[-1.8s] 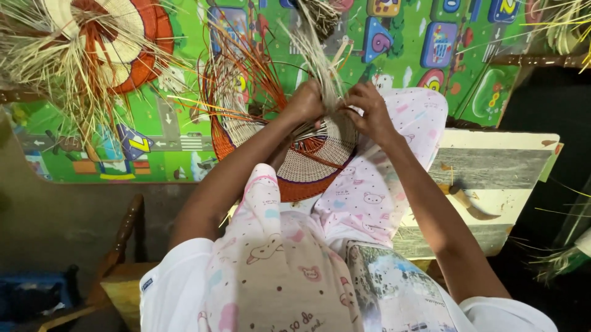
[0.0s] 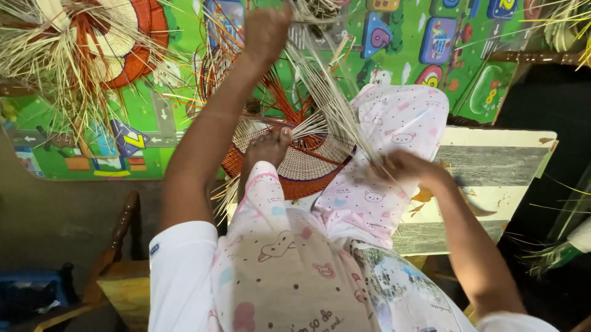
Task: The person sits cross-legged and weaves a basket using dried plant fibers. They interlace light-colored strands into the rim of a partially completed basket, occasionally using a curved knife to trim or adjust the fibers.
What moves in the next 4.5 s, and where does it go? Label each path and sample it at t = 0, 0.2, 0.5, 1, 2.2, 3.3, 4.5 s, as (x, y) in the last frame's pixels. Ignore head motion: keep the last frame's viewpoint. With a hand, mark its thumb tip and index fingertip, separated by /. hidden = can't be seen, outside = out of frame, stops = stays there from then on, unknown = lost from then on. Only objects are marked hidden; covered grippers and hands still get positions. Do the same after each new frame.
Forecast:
right hand: (379, 172)/(390, 180) (413, 244)/(396, 237) (403, 225)/(410, 230) (345, 87)/(342, 93) (353, 81)/(353, 85) (333, 86)/(334, 98) (344, 82)/(346, 83)

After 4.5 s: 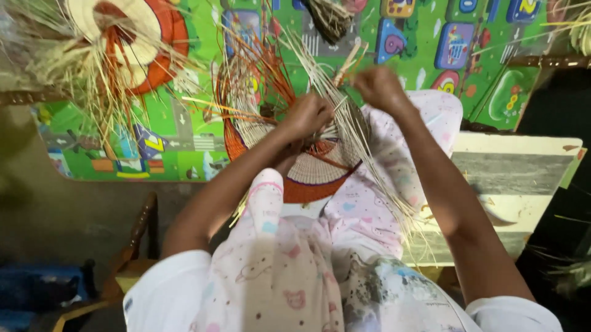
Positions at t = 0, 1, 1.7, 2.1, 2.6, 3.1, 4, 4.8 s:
left hand: (330, 118)/(329, 125) (295, 57)/(297, 52) (321, 125)/(320, 118) (323, 130)/(316, 129) (293, 145)/(289, 141) (257, 179)/(256, 178) (332, 108)/(329, 113) (333, 119)/(328, 119)
right hand: (355, 89)/(357, 90) (321, 109)/(329, 114) (329, 91)/(336, 88) (355, 110)/(350, 107) (311, 151)/(309, 139) (310, 143)/(312, 144) (351, 102)/(349, 102) (332, 144)/(336, 139)

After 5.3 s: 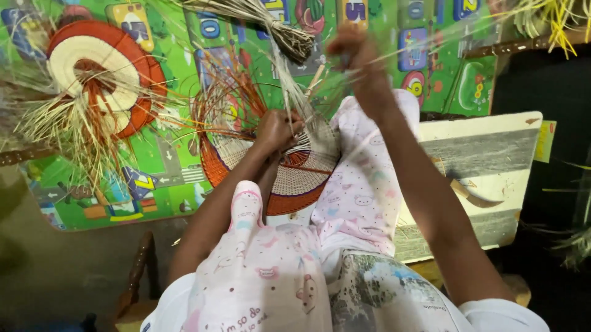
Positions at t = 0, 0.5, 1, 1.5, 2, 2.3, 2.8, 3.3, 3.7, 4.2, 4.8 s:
left hand: (302, 122)/(300, 126) (303, 130)/(297, 129) (307, 132)/(303, 128) (308, 128)/(300, 126) (307, 129)/(301, 120) (297, 128)/(301, 128) (309, 129)/(307, 125) (303, 127)/(302, 121) (304, 118)/(303, 118) (316, 123)/(307, 124) (307, 122)/(302, 127)
right hand: (353, 29)/(337, 53) (312, 136)/(310, 122) (307, 121)/(308, 115) (307, 116)/(312, 111) (306, 113)/(307, 112) (309, 119)/(313, 118) (309, 112)/(316, 111) (317, 110)/(321, 109) (315, 120)/(317, 118) (309, 99)/(311, 95) (312, 110)/(311, 109)

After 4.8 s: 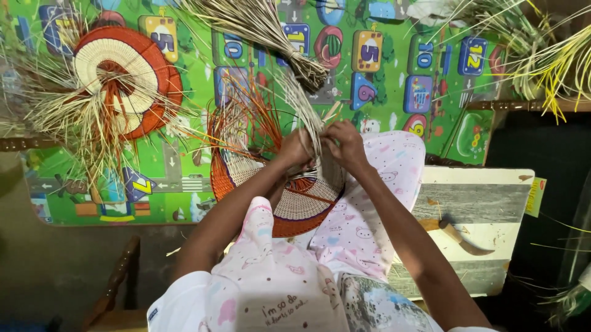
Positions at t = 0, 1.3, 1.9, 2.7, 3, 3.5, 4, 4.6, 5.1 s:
curved knife: (461, 240) (461, 240) (461, 240) (461, 240) (461, 240) (461, 240) (464, 236) (462, 231) (369, 145)
left hand: (316, 150)/(310, 154) (318, 144)/(311, 146) (286, 101)/(288, 102) (324, 181)/(338, 137) (307, 138)/(314, 124) (322, 149)/(325, 139) (331, 150)/(339, 139) (320, 141)/(313, 117) (314, 133)/(310, 124)
right hand: (322, 139)/(321, 138) (330, 130)/(327, 129) (353, 172)/(353, 173) (386, 285)/(395, 294) (400, 286)/(393, 296) (411, 311)/(407, 324) (467, 241)/(474, 251) (471, 219)/(471, 228) (370, 143)/(369, 137)

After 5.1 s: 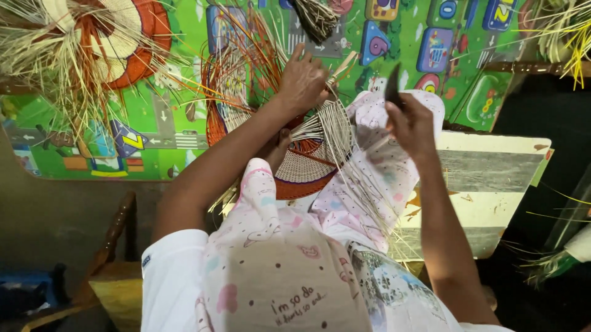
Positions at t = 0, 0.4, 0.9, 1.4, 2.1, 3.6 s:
curved knife: (397, 106) (361, 86) (342, 68) (385, 106) (380, 112) (375, 97)
left hand: (325, 90)/(322, 79) (313, 79)/(304, 68) (311, 80)/(305, 75) (330, 94)/(328, 85) (321, 87)/(312, 91) (316, 82)/(312, 89)
right hand: (391, 105)/(390, 97) (348, 90)/(344, 89) (327, 79)/(330, 92) (366, 101)/(370, 107) (344, 102)/(345, 98) (351, 99)/(357, 106)

